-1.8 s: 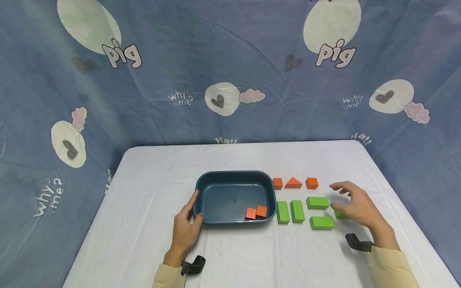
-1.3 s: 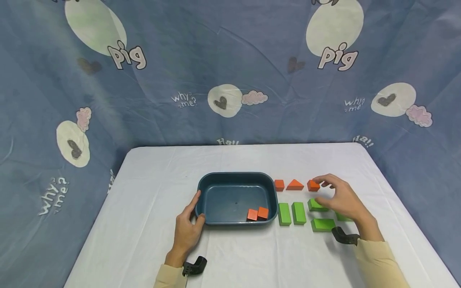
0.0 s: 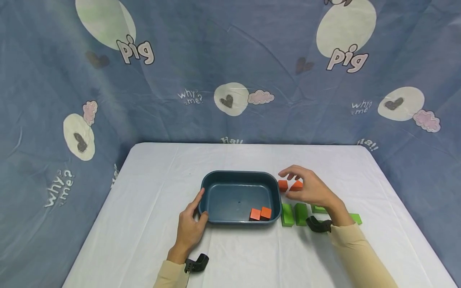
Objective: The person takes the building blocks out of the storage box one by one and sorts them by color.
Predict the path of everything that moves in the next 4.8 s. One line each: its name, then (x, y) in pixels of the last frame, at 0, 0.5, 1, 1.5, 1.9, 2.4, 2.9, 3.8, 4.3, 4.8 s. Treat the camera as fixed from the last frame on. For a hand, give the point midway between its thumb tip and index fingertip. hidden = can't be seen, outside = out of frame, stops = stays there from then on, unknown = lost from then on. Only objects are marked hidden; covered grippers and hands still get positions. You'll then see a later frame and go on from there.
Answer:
orange cube block: (266, 213) (266, 213) (266, 213) (266, 213) (264, 213) (263, 212) (260, 204) (282, 184) (302, 176) (319, 173)
right hand: (275, 185) (260, 192) (256, 203) (258, 208) (258, 210) (256, 211) (253, 206) (275, 185) (293, 178) (309, 175)

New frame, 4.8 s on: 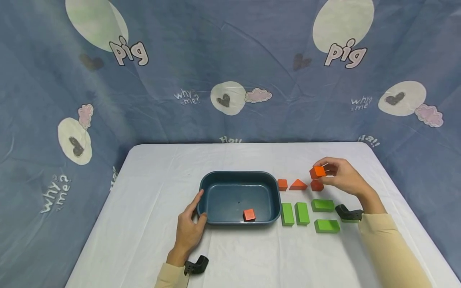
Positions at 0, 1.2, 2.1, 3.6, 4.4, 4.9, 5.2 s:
orange cube block: (318, 172) (334, 181) (332, 186) stops
right hand: (308, 174) (324, 182) (323, 188) (288, 169) (252, 168) (232, 181) (228, 195)

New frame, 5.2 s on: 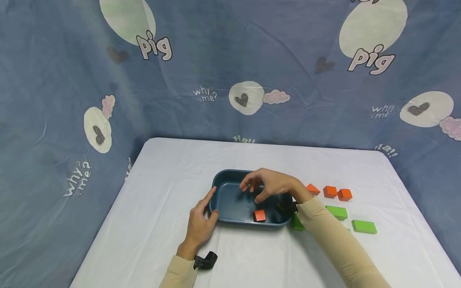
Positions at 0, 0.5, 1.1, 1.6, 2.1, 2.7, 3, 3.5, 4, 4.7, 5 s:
orange cube block: (259, 215) (259, 215) (259, 215) (258, 215) (255, 212) (261, 198) (269, 191) (292, 183) (318, 179) (347, 180) (358, 182)
right hand: (242, 194) (243, 206) (251, 212) (253, 216) (249, 213) (255, 200) (263, 193) (285, 186) (310, 182) (337, 181) (347, 182)

